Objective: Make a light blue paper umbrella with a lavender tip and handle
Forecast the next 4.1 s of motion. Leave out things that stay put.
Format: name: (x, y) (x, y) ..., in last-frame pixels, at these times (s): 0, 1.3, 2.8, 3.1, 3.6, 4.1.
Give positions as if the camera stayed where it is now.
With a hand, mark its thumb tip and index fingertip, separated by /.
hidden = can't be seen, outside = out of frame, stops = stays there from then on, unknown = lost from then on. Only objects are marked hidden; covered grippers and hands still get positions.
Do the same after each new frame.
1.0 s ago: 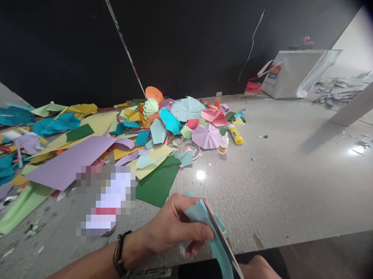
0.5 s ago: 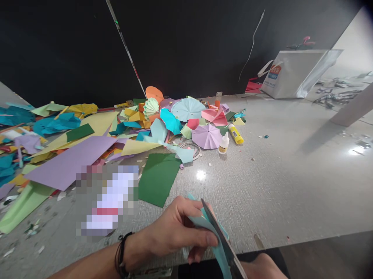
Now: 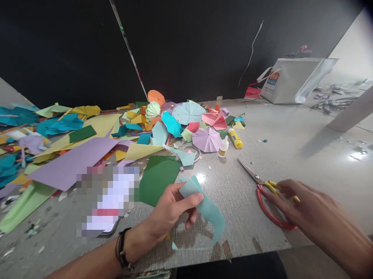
light blue paper piece: (205, 206) (145, 159) stops
narrow light blue paper strip: (192, 249) (195, 175) (185, 177) (182, 177) (171, 188) (173, 190)
left hand: (206, 195)/(196, 207) (138, 148)/(166, 149) (193, 178)/(189, 184) (196, 180)/(189, 194) (203, 191)/(199, 199) (206, 198)/(202, 206)
right hand: (265, 188)/(276, 193) (214, 183)/(214, 191) (215, 183)/(216, 190) (209, 187)/(213, 194) (205, 191)/(209, 202) (206, 198)/(211, 206)

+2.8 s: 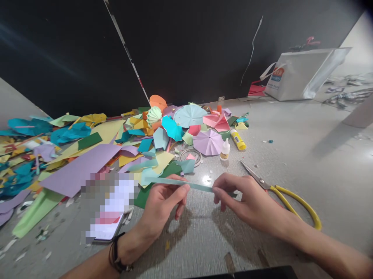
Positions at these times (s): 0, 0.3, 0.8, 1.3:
narrow light blue paper strip: (182, 184) (179, 184) (168, 196) (171, 198)
left hand: (190, 184)/(188, 191) (194, 186)/(188, 201) (202, 198)/(198, 207) (205, 206)/(201, 214)
right hand: (215, 190)/(216, 197) (208, 194)/(213, 202) (204, 198)/(209, 210) (205, 206)/(211, 214)

